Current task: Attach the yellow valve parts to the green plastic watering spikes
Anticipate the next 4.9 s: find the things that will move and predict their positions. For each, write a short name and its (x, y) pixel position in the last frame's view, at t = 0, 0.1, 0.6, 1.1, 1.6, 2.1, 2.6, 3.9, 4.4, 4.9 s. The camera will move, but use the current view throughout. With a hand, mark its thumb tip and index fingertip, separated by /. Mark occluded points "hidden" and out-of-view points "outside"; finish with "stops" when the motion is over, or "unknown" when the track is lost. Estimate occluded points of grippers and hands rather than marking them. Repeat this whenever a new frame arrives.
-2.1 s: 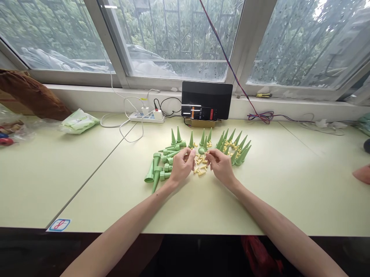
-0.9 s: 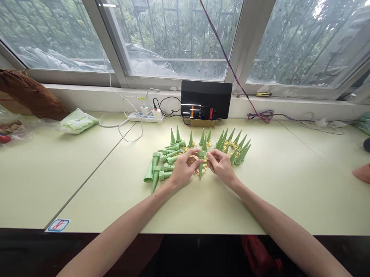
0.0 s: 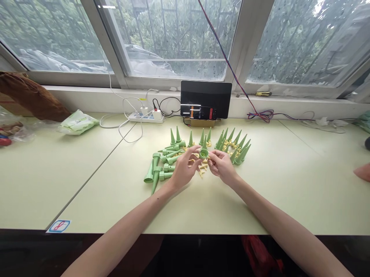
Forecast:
green plastic watering spike: (204, 152) (206, 152) (200, 161) (203, 151) (205, 158) (202, 158) (200, 158) (200, 156) (197, 162) (194, 172)
left hand: (203, 159)/(202, 148) (202, 156)/(198, 146) (201, 153)/(200, 166) (205, 159)/(201, 166) (203, 162)/(205, 163) (205, 160)/(200, 170) (205, 159)/(203, 168) (203, 154)/(201, 160) (199, 164)/(200, 156) (196, 160)/(198, 159)
right hand: (208, 152)/(211, 159) (210, 150)/(211, 157) (206, 156)/(207, 163) (205, 156)/(206, 163) (204, 159)/(209, 164) (204, 156)/(207, 164) (204, 157)/(204, 164) (202, 158)/(204, 161) (207, 158)/(206, 161) (207, 157)/(205, 158)

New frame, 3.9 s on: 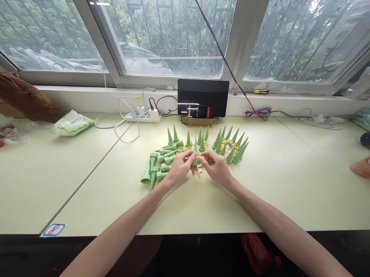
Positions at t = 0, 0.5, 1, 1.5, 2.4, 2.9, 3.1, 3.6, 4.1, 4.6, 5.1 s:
green plastic watering spike: (196, 155) (194, 161) (191, 172) (191, 172) (191, 172) (191, 172) (191, 172) (191, 172) (191, 172) (191, 172) (193, 162)
small yellow valve: hidden hidden hidden hidden hidden (187, 151) (187, 151) (188, 152) (187, 152) (201, 157) (201, 155)
left hand: (200, 154)/(198, 160) (197, 163)/(197, 156) (194, 160)/(196, 158) (184, 154)/(189, 153) (183, 152)/(187, 152) (184, 151)/(187, 151) (184, 150)/(187, 151) (183, 150)/(186, 151) (184, 149)/(187, 151) (188, 155)/(192, 154) (197, 164)/(198, 161)
right hand: (200, 158)/(202, 161) (205, 157)/(204, 160) (205, 157)/(203, 158) (195, 153)/(190, 154) (190, 155)/(188, 158) (188, 155)/(190, 159) (189, 155)/(190, 160) (188, 156)/(190, 159) (189, 155)/(190, 158) (203, 158)/(201, 160) (203, 157)/(201, 160)

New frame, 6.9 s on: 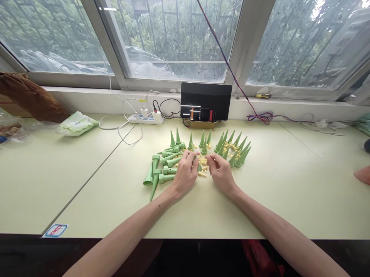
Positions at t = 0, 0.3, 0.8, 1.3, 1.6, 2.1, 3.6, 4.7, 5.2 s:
green plastic watering spike: (198, 167) (195, 160) (196, 162) (195, 162) (195, 161) (194, 160) (197, 158) stops
left hand: (198, 159)/(202, 155) (202, 160)/(202, 154) (202, 164)/(203, 156) (203, 163)/(203, 156) (203, 162)/(203, 155) (201, 162)/(201, 154) (204, 166)/(206, 158) (201, 163)/(204, 153) (202, 164)/(206, 155)

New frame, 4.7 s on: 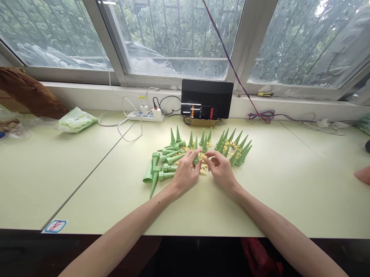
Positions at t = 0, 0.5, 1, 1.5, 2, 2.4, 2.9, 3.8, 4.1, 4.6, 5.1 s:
right hand: (205, 158)/(204, 157) (205, 159)/(204, 158) (205, 157)/(204, 162) (204, 159)/(204, 157) (205, 158)/(204, 163) (204, 158)/(204, 160) (204, 159)/(204, 163) (204, 159)/(203, 161) (206, 156)/(208, 167) (205, 159)/(204, 162) (206, 157)/(206, 164)

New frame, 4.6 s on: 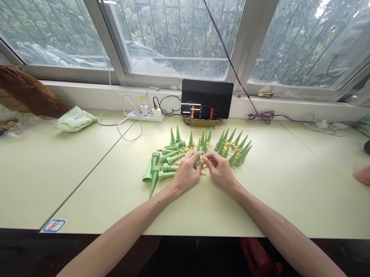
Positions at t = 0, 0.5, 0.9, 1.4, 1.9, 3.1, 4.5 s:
left hand: (203, 163)/(207, 154) (203, 164)/(207, 154) (203, 163)/(207, 154) (203, 164)/(207, 151) (204, 165)/(203, 147) (204, 163)/(201, 150) (205, 166)/(206, 154)
right hand: (204, 159)/(204, 162) (206, 157)/(206, 164) (204, 159)/(204, 161) (205, 158)/(207, 164) (206, 156)/(210, 166) (206, 159)/(206, 162) (208, 146)/(208, 149)

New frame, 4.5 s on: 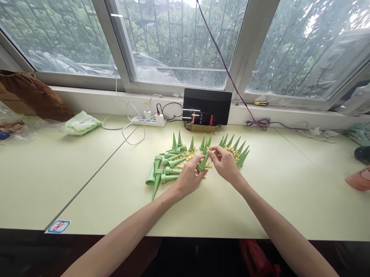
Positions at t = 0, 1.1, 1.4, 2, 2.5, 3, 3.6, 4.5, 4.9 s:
green plastic watering spike: (203, 162) (209, 155) stops
left hand: (206, 170)/(207, 158) (204, 169)/(206, 166) (205, 169)/(206, 167) (207, 174)/(212, 174) (197, 161)/(200, 161) (201, 166)/(203, 165) (203, 172)/(204, 167) (202, 168)/(205, 167) (201, 169)/(206, 167)
right hand: (208, 151)/(209, 153) (213, 148)/(211, 150) (211, 149)/(212, 151) (211, 142)/(210, 147) (209, 161)/(210, 167) (206, 166)/(206, 168) (205, 166)/(207, 168) (205, 163)/(206, 167) (205, 164)/(203, 162)

